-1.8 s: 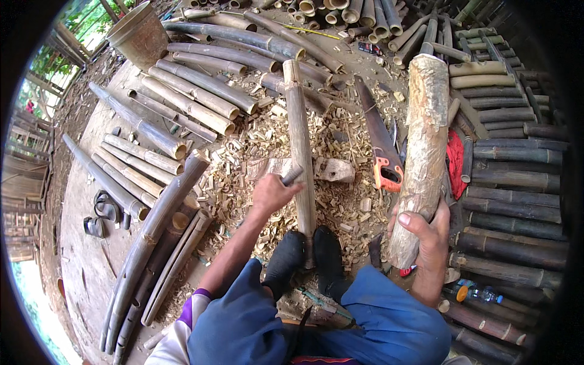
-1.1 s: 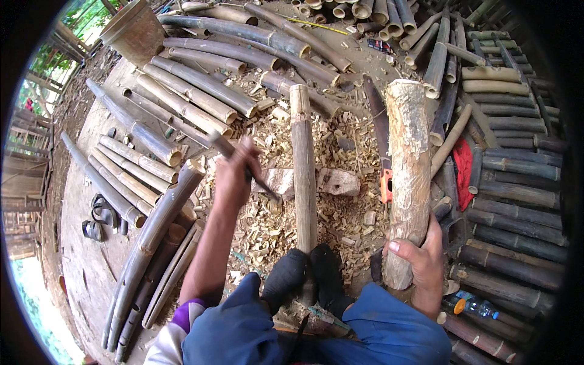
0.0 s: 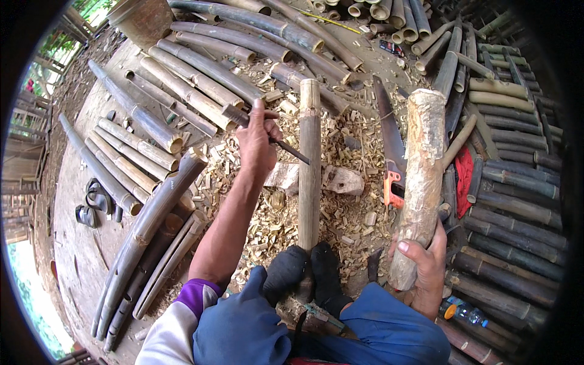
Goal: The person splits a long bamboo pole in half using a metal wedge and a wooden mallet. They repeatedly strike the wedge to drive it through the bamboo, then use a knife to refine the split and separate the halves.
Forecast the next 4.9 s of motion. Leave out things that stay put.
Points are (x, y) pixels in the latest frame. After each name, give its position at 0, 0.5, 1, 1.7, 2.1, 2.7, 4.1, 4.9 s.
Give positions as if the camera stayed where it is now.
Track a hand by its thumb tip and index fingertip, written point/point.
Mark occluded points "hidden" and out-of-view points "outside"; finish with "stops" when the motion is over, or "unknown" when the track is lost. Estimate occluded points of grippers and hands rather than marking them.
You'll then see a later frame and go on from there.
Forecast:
thick wooden log mallet: (423, 186) (454, 30) (426, 93) (437, 105) (459, 49) (298, 96) (381, 152) (299, 151)
dark metal chisel wedge: (266, 134) (307, 121) (278, 148) (277, 149) (311, 149) (308, 155) (267, 203) (312, 210)
left hand: (260, 101)/(275, 114) (331, 97)/(329, 113) (282, 115)/(288, 131) (283, 116)/(290, 131) (332, 125)/(329, 141) (327, 132)/(326, 149) (259, 172)/(269, 188) (332, 189)/(330, 192)
right hand: (405, 243)/(417, 207) (418, 84)/(444, 38) (410, 150)/(426, 100) (418, 167)/(433, 109) (407, 108)/(427, 42) (364, 149)/(360, 86) (384, 229)/(404, 165) (353, 210)/(350, 157)

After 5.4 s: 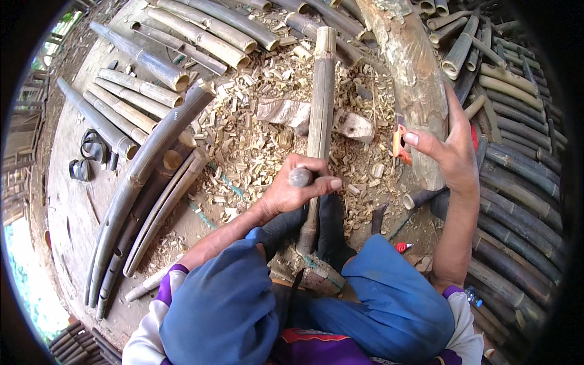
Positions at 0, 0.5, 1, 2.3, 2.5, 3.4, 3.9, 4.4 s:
thick wooden log mallet: (415, 78) (400, 102) (397, 83) (369, 77) (456, 68) (425, 102) (407, 104) (501, 83)
dark metal chisel wedge: (303, 187) (271, 178) (307, 176) (316, 163) (329, 147) (268, 142) (274, 152) (318, 150)
left hand: (311, 148)/(310, 165) (270, 149)/(278, 168) (334, 160)/(327, 180) (341, 147)/(336, 161) (359, 131)/(350, 144) (260, 109)/(268, 127) (265, 118)/(271, 135) (343, 141)/(336, 152)
right hand: (410, 135)/(423, 76) (398, 165)/(413, 98) (393, 162)/(396, 96) (402, 164)/(409, 104) (438, 143)/(455, 88) (418, 180)/(431, 120) (406, 184)/(420, 122) (451, 137)/(469, 84)

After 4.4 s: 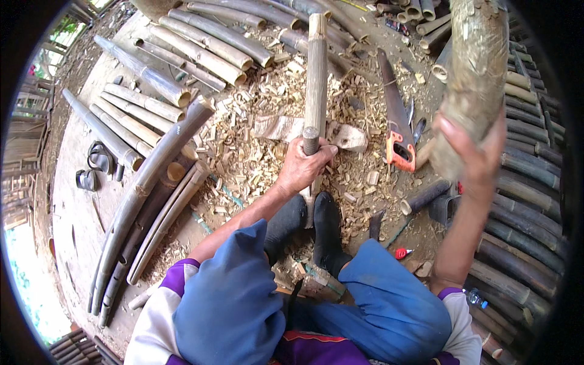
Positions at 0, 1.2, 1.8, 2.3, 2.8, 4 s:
thick wooden log mallet: (474, 73) (333, 100) (356, 72) (422, 80) (440, 68) (439, 80)
dark metal chisel wedge: (309, 159) (311, 151) (308, 156) (280, 158) (312, 160) (316, 163)
left hand: (333, 149)/(327, 160) (329, 144)/(327, 153) (330, 143)/(326, 153) (286, 133)/(278, 145) (330, 142)/(327, 155) (341, 153)/(334, 164)
right hand: (428, 133)/(445, 81) (391, 146)/(384, 98) (405, 138)/(408, 91) (425, 158)/(436, 100) (417, 135)/(434, 84) (410, 152)/(425, 114)

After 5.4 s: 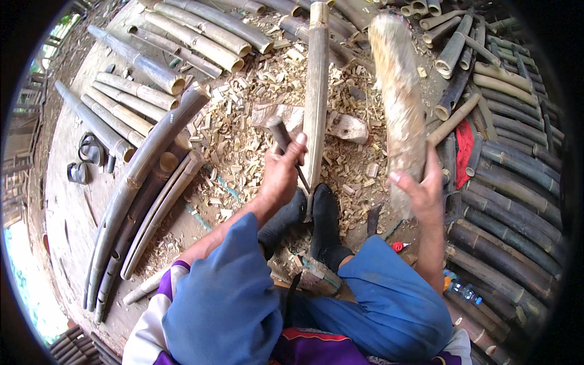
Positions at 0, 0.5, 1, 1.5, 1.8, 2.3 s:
thick wooden log mallet: (402, 109) (376, 82) (379, 156) (375, 160) stops
dark metal chisel wedge: (291, 155) (313, 164) (273, 162) (276, 160) (266, 148) (239, 165)
pale straight bamboo pole: (316, 109) (316, 109) (316, 109) (317, 102) (320, 96) (329, 103)
left hand: (300, 137)/(301, 145) (336, 159)/(334, 159) (270, 133)/(263, 148) (270, 132)/(262, 146) (271, 122)/(261, 136) (254, 160)/(249, 171)
right hand: (399, 172)/(411, 134) (389, 180)/(403, 119) (369, 189)/(384, 168) (318, 147)/(323, 152) (316, 144)/(325, 155) (334, 136)/(326, 146)

